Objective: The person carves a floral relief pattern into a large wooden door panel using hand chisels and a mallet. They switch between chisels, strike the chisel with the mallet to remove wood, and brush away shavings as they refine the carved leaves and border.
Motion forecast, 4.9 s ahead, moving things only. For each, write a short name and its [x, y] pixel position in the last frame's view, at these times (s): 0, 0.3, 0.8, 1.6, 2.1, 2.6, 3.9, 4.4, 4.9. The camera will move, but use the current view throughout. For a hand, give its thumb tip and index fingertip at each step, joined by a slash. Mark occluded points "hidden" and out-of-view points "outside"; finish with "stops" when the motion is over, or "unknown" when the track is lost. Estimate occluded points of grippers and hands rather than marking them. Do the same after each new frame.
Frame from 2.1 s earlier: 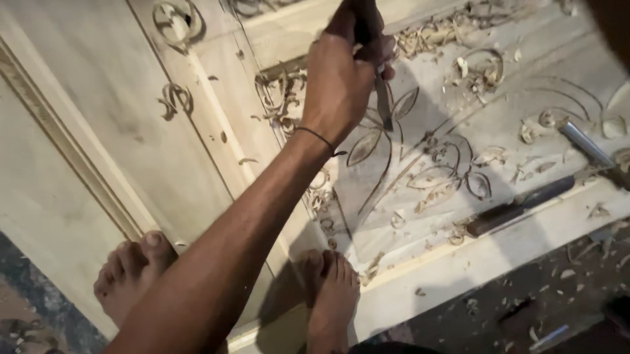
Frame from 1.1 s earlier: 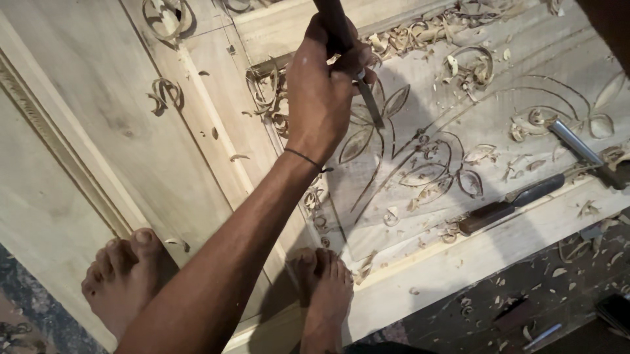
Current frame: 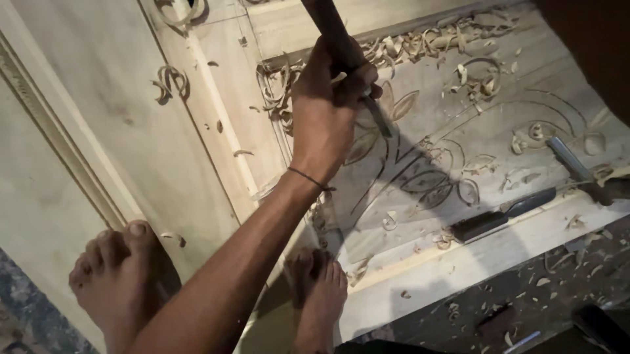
flat chisel with dark wooden handle: [352, 69] [354, 69] [358, 72] [361, 77] [377, 75] [394, 69] [353, 76] [371, 69] [367, 77]
left hand: [369, 66]/[358, 56] [371, 62]/[360, 54] [368, 71]/[359, 61] [375, 72]/[364, 59] [375, 65]/[379, 48] [410, 65]/[399, 54] [371, 67]/[355, 56] [385, 54]/[370, 52] [380, 58]/[364, 56]

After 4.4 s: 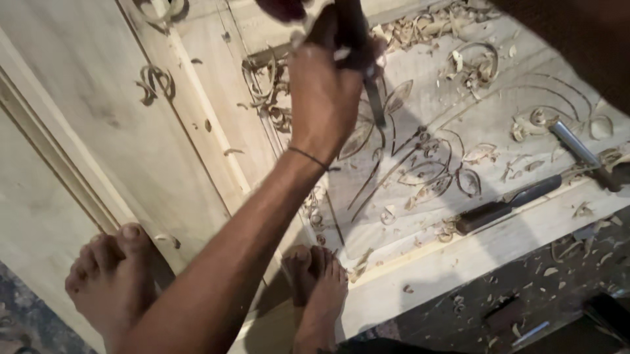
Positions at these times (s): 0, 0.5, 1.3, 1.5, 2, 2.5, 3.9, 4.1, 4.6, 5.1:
flat chisel with dark wooden handle: [363, 57] [359, 65] [356, 64] [364, 69] [352, 68] [342, 69] [362, 41] [333, 39] [314, 74] [302, 86]
left hand: [377, 41]/[362, 40] [372, 45]/[355, 44] [368, 52]/[355, 51] [373, 52]/[363, 43] [369, 50]/[353, 50] [357, 63]/[346, 50] [382, 14]/[366, 20] [356, 18]/[342, 32] [326, 66]/[310, 50] [312, 79]/[309, 84]

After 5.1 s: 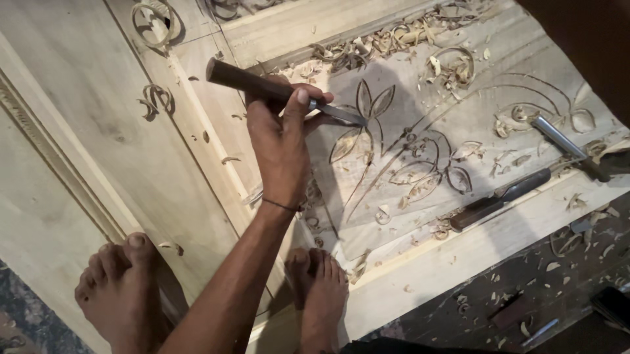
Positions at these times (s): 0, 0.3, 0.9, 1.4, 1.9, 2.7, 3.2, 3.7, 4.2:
flat chisel with dark wooden handle: [291, 96] [292, 99] [296, 104] [302, 109] [307, 85] [333, 64] [319, 64] [338, 61] [370, 58]
left hand: [300, 89]/[298, 94] [300, 91]/[294, 94] [310, 100]/[303, 99] [316, 109]/[302, 107] [329, 84]/[313, 78] [345, 65]/[335, 53] [330, 64]/[318, 54] [347, 52]/[338, 46] [370, 35]/[367, 40]
right hand: [317, 273]/[323, 253] [319, 274]/[325, 255] [324, 274]/[329, 258] [319, 274]/[328, 260] [329, 279]/[332, 265] [318, 277]/[324, 260] [316, 282]/[321, 262] [309, 276]/[318, 260] [302, 268]/[313, 261]

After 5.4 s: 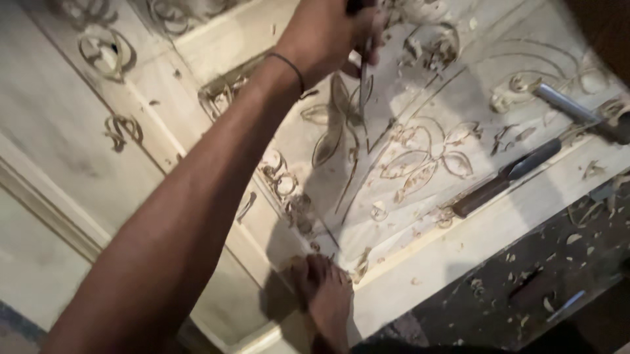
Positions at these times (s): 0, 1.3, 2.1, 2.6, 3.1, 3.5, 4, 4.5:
flat chisel with dark wooden handle: [366, 35] [378, 49] [393, 65] [388, 70] [386, 66] [385, 72] [417, 97] [332, 33]
left hand: [380, 20]/[372, 32] [397, 29]/[388, 46] [412, 45]/[402, 52] [411, 44]/[403, 61] [406, 49]/[398, 61] [402, 55]/[394, 61] [419, 77]/[428, 69] [339, 9]/[333, 15]
right hand: [306, 274]/[312, 257] [295, 268]/[301, 266] [291, 273]/[294, 265] [292, 276]/[292, 262] [290, 273]/[289, 263] [292, 274]/[290, 264] [295, 263]/[300, 254] [304, 267]/[311, 249]

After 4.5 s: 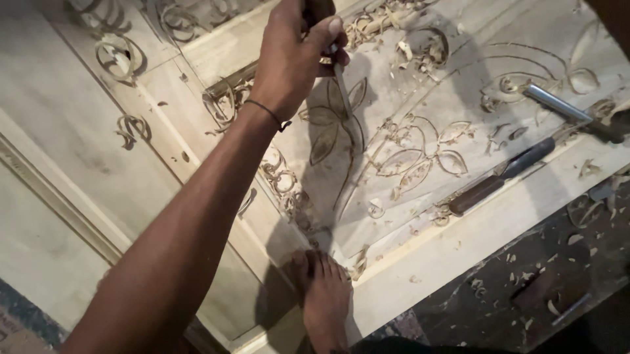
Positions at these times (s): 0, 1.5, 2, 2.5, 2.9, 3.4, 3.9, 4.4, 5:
flat chisel with dark wooden handle: [330, 39] [360, 53] [365, 51] [367, 57] [374, 62] [379, 76] [385, 69] [413, 102] [480, 171]
left hand: [336, 17]/[330, 23] [371, 22]/[367, 48] [375, 28]/[368, 43] [384, 33]/[377, 45] [393, 39]/[389, 47] [396, 57]/[390, 53] [397, 65]/[395, 55] [421, 126]/[403, 117] [332, 195]/[354, 185]
right hand: [306, 269]/[314, 251] [305, 271]/[313, 260] [301, 267]/[310, 260] [302, 264]/[307, 260] [300, 262]/[305, 263] [299, 260]/[304, 260] [295, 269]/[299, 257] [305, 252]/[312, 245] [475, 184]/[474, 167]

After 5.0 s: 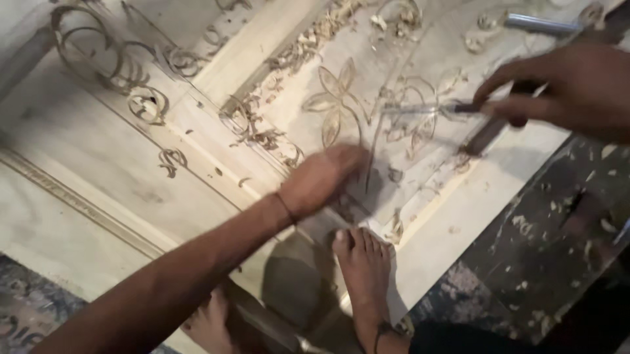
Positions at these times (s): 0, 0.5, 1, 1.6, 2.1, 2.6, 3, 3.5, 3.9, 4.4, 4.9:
flat chisel with dark wooden handle: [480, 107] [443, 52] [513, 162] [337, 42] [328, 71] [328, 73] [331, 74] [349, 83] [333, 72] stops
left hand: [350, 175]/[368, 159] [263, 175]/[277, 165] [318, 157]/[332, 133] [351, 47]/[344, 32] [325, 54]/[325, 49] [332, 57]/[336, 68] [339, 58]/[338, 62] [351, 63]/[350, 72] [337, 48]/[339, 64] [338, 55]/[341, 65] [339, 55]/[345, 59]
right hand: [479, 121]/[475, 106] [473, 71]/[477, 97] [540, 184]/[526, 183] [351, 250]/[353, 235] [345, 255]/[352, 254] stops

